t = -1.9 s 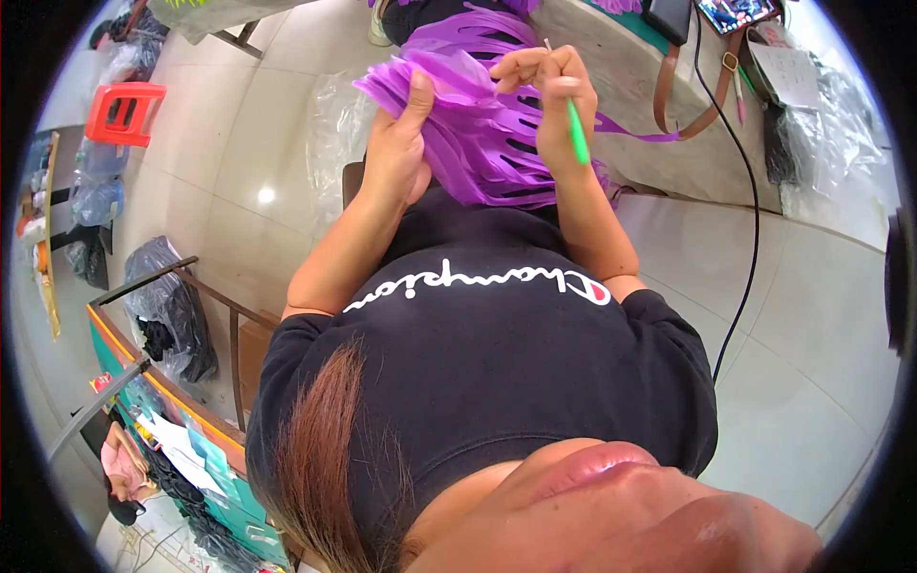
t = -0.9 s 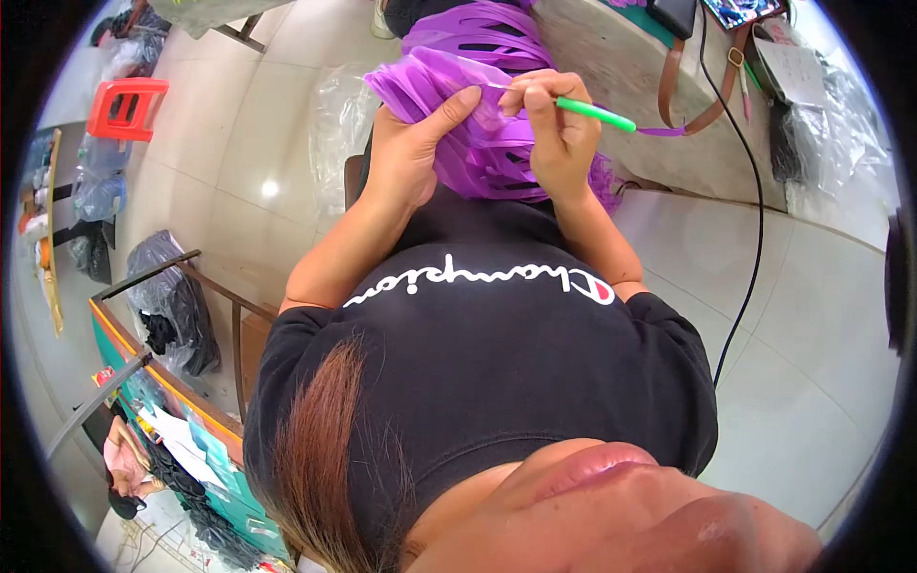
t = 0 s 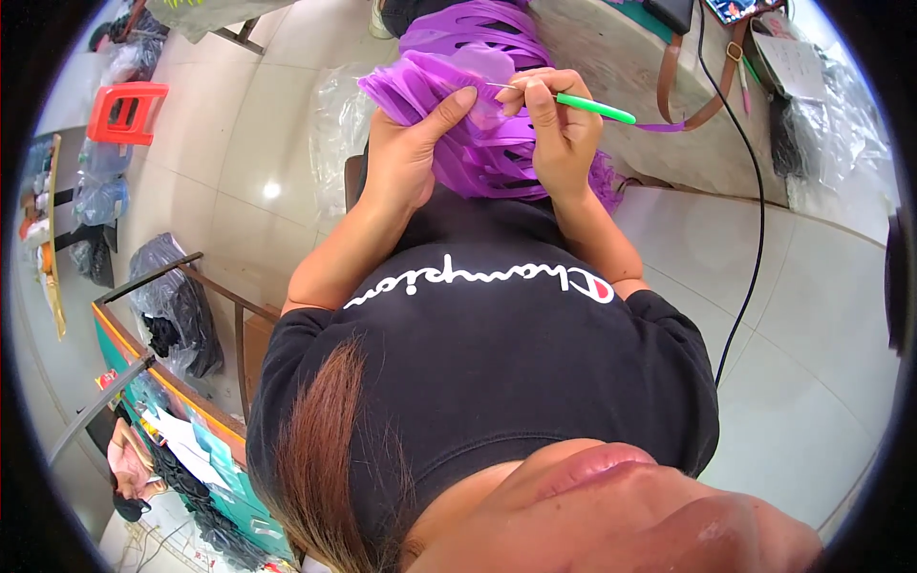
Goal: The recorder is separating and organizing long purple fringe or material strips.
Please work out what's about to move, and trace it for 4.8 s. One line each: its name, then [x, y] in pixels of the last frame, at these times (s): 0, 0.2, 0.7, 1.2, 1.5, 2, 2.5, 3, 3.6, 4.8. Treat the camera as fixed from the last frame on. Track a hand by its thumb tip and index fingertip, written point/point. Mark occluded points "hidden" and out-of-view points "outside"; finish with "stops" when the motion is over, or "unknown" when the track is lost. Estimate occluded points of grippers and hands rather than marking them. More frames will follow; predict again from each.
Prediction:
large bundle of purple strips: [464, 122] [466, 121] [475, 128] [462, 124] [464, 124] [474, 119] [472, 119] [480, 118] [479, 121] [508, 137]
green-handled pick tool: [576, 103] [575, 104] [558, 117] [540, 131] [540, 137] [589, 77] [595, 82] [577, 97] [583, 112] hidden
left hand: [469, 93]/[460, 74] [469, 92]/[462, 78] [500, 127]/[496, 122] [448, 72]/[449, 72] [450, 73]/[449, 74] [460, 76]/[460, 80] [453, 77]/[452, 70] [472, 86]/[469, 82] [494, 101]/[484, 90] [542, 117]/[550, 74]
right hand: [538, 85]/[523, 85] [529, 87]/[520, 87] outside [491, 109]/[495, 95] [491, 112]/[494, 100] [528, 75]/[519, 80] [575, 35]/[532, 72] [521, 83]/[525, 96] [544, 89]/[535, 96] [762, 44]/[760, 55]

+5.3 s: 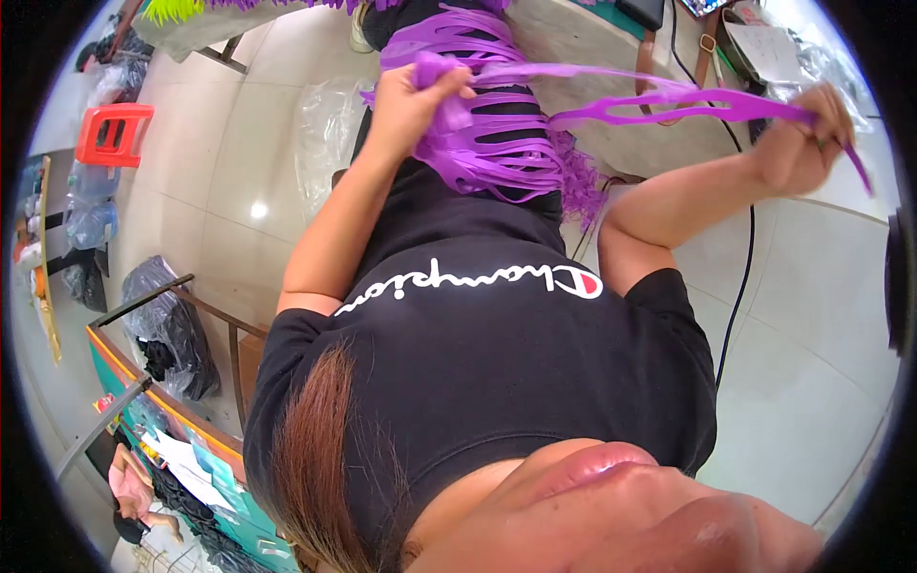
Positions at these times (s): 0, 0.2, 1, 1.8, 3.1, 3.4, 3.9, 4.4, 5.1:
large bundle of purple strips: [458, 132] [465, 125] [464, 120] [441, 115] [439, 121] [439, 121] [451, 121] [455, 128] [452, 131]
green-handled pick tool: hidden hidden hidden [581, 94] [558, 120] [557, 120] [540, 140] [585, 126] [526, 154]
small bunch of purple slotted strips: [702, 103] [716, 99] [683, 58] [564, 91] [526, 107] [525, 106] [524, 99] [524, 91] [548, 88]
left hand: [472, 78]/[474, 78] [473, 56]/[488, 63] [480, 52]/[487, 66] [430, 80]/[437, 66] [449, 94]/[445, 78] [451, 93]/[445, 80] [447, 94]/[444, 85] [452, 83]/[457, 85] [457, 86]/[454, 92]
right hand: [844, 142]/[843, 139] [843, 120]/[844, 130] [829, 91]/[832, 101] [538, 71]/[524, 65] [562, 65]/[524, 129] [558, 68]/[524, 129] [508, 88]/[510, 108] [539, 86]/[541, 114] [472, 124]/[500, 135]

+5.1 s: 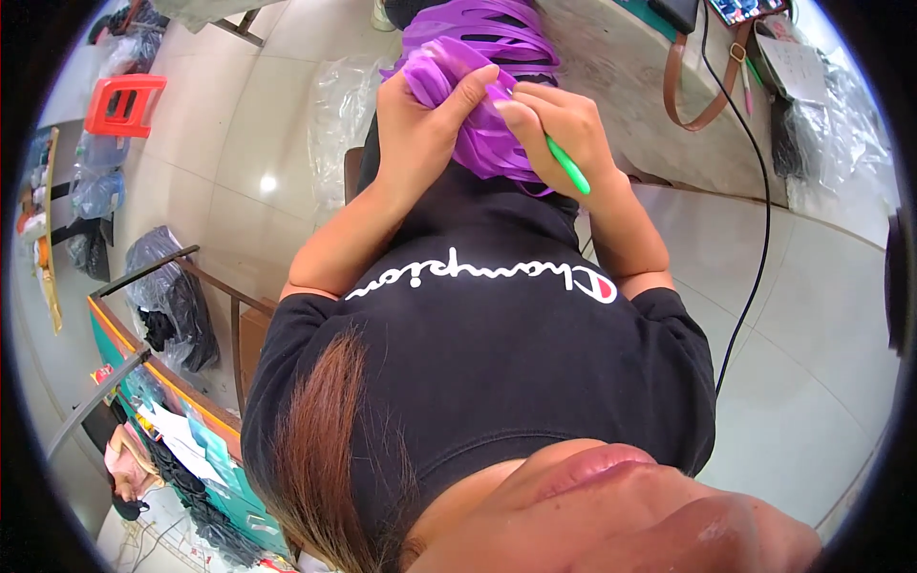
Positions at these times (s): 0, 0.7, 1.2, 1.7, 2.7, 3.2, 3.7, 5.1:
large bundle of purple strips: [481, 117] [503, 121] [469, 105] [487, 105] [500, 143] [483, 113] [482, 118] [491, 112]
green-handled pick tool: [556, 149] [679, 116] [831, 269] [629, 143] [704, 58] [578, 155] [559, 157] [824, 209]
small bunch of purple slotted strips: [585, 85] [611, 86] [757, 162] [577, 154] [626, 89] [572, 132] [549, 117] [717, 146]
left hand: [491, 72]/[486, 78] [494, 83]/[474, 27] [401, 46]/[391, 32] [495, 82]/[446, 8] [502, 164]/[515, 132] [496, 67]/[494, 75] [497, 69]/[494, 82] [431, 55]/[439, 35]
right hand: [505, 113]/[530, 126] [627, 92]/[655, 109] [870, 256]/[865, 251] [675, 105]/[612, 142] [695, 19]/[666, 41] [542, 130]/[557, 138] [507, 117]/[538, 134] [830, 169]/[815, 176]

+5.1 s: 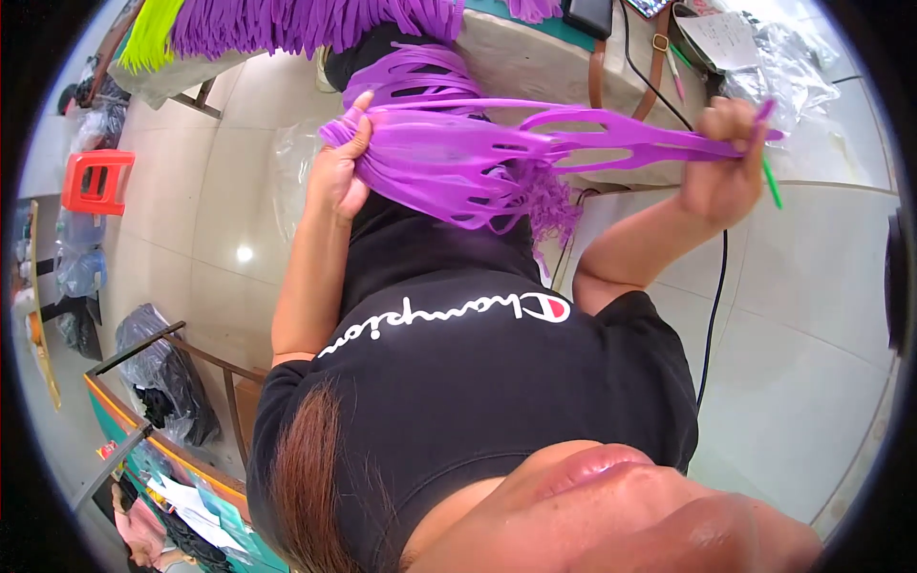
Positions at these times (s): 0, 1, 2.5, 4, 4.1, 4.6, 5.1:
large bundle of purple strips: [430, 160] [420, 153] [422, 172] [414, 167] [418, 164] [413, 168] [433, 159]
green-handled pick tool: [767, 169] [707, 137] [579, 86] [555, 139] [576, 107] [490, 113] [525, 102]
small bunch of purple slotted strips: [645, 143] [636, 155] [527, 128] [523, 187] [527, 109] [469, 110] [502, 113]
left hand: [366, 117]/[372, 95] [376, 130]/[320, 85] [438, 199]/[438, 154] [412, 132]/[409, 130] [414, 128]/[411, 125] [421, 141]/[406, 119] [437, 154]/[405, 89]
right hand: [764, 128]/[749, 140] [688, 95]/[660, 91] [545, 42]/[531, 82] [517, 138]/[510, 171] [535, 74]/[518, 130] [429, 138]/[474, 121] [471, 115]/[503, 112]

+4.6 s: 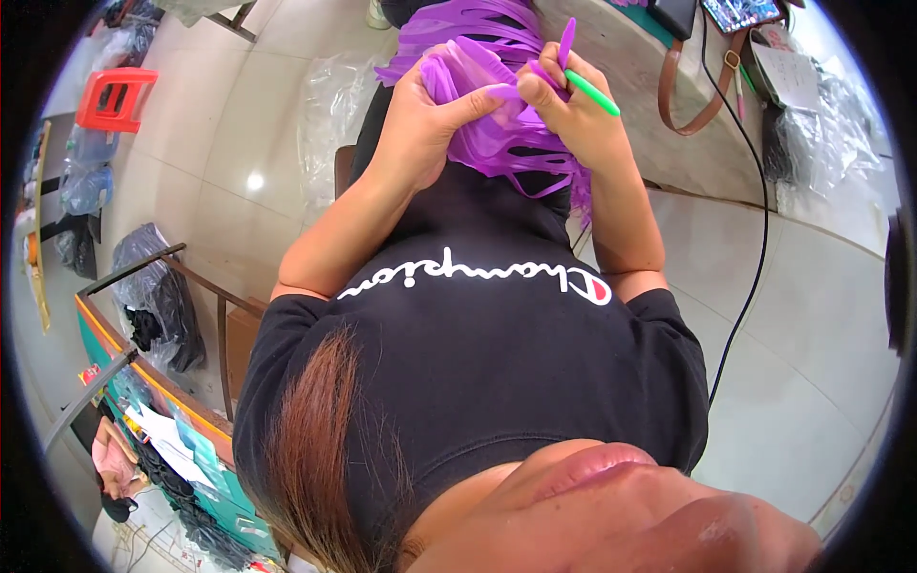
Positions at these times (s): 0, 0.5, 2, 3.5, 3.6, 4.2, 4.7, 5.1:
large bundle of purple strips: [484, 115] [505, 111] [413, 87] [494, 170] [494, 149] [482, 119] [497, 127] [495, 124]
green-handled pick tool: [576, 80] [615, 81] [845, 201] [701, 32] [697, 24] [566, 157] [661, 76] [569, 90]
small bunch of purple slotted strips: [556, 72] [589, 84] [775, 160] [612, 87] [617, 74] [554, 151] [616, 99] [556, 76]
left hand: [501, 90]/[486, 63] [509, 107]/[491, 34] [364, 63]/[326, 37] [493, 207]/[515, 160] [491, 169]/[502, 148] [495, 72]/[491, 71] [501, 78]/[498, 77] [518, 102]/[503, 60]
right hand: [507, 89]/[557, 84] [557, 77]/[590, 83] [857, 186]/[838, 175] outside/[653, 14] outside/[662, 13] [499, 139]/[545, 142] [606, 63]/[589, 96] [516, 60]/[520, 67]

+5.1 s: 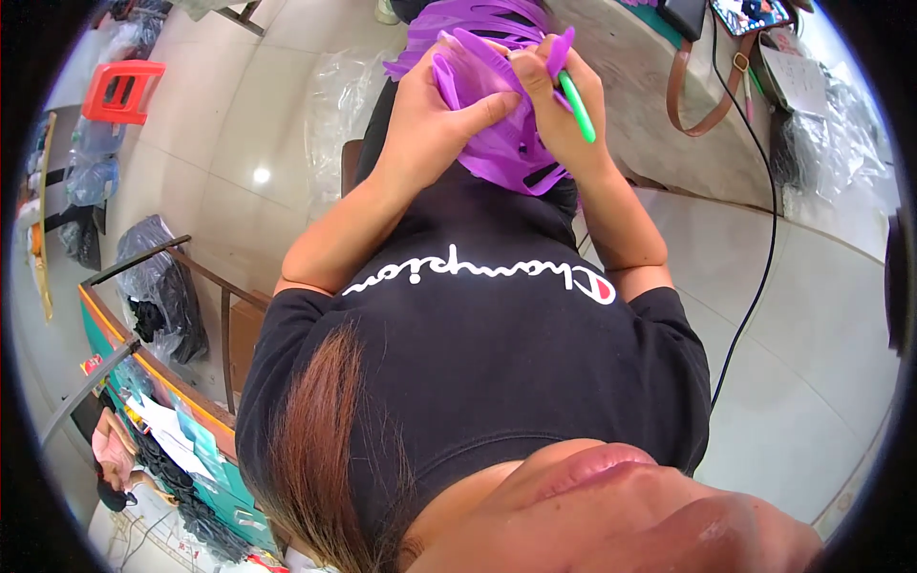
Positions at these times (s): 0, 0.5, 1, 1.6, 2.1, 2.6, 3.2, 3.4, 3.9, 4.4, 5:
large bundle of purple strips: [493, 123] [485, 111] [446, 81] [490, 84] [489, 88] [506, 109] [492, 107] [492, 107] [512, 114] [503, 113] [504, 110]
green-handled pick tool: [569, 89] [767, 140] [857, 248] [636, 118] [603, 129] [690, 70] [574, 153] [572, 151] [654, 81] [588, 94] [600, 69]
small bunch of purple slotted strips: [556, 74] [661, 122] [769, 165] [596, 136] [580, 119] [639, 99] [563, 156] [561, 156] [600, 102] [567, 80] [575, 60]
left hand: [516, 101]/[502, 58] [455, 68]/[426, 16] [369, 50]/[361, 36] [538, 81]/[486, 0] [527, 89]/outside [515, 77]/[519, 73] [509, 69]/[501, 74] [514, 67]/[504, 73] [526, 76]/[520, 79] [525, 74]/[514, 65] [522, 94]/[509, 44]
right hand: [515, 59]/[519, 65] [743, 75]/[730, 94] [883, 220]/[862, 222] [655, 78]/[607, 125] [574, 76]/[564, 110] [674, 47]/[651, 83] [500, 158]/[549, 143] [499, 159]/[544, 143] [593, 52]/[585, 79] [526, 52]/[564, 83] [548, 33]/[552, 48]

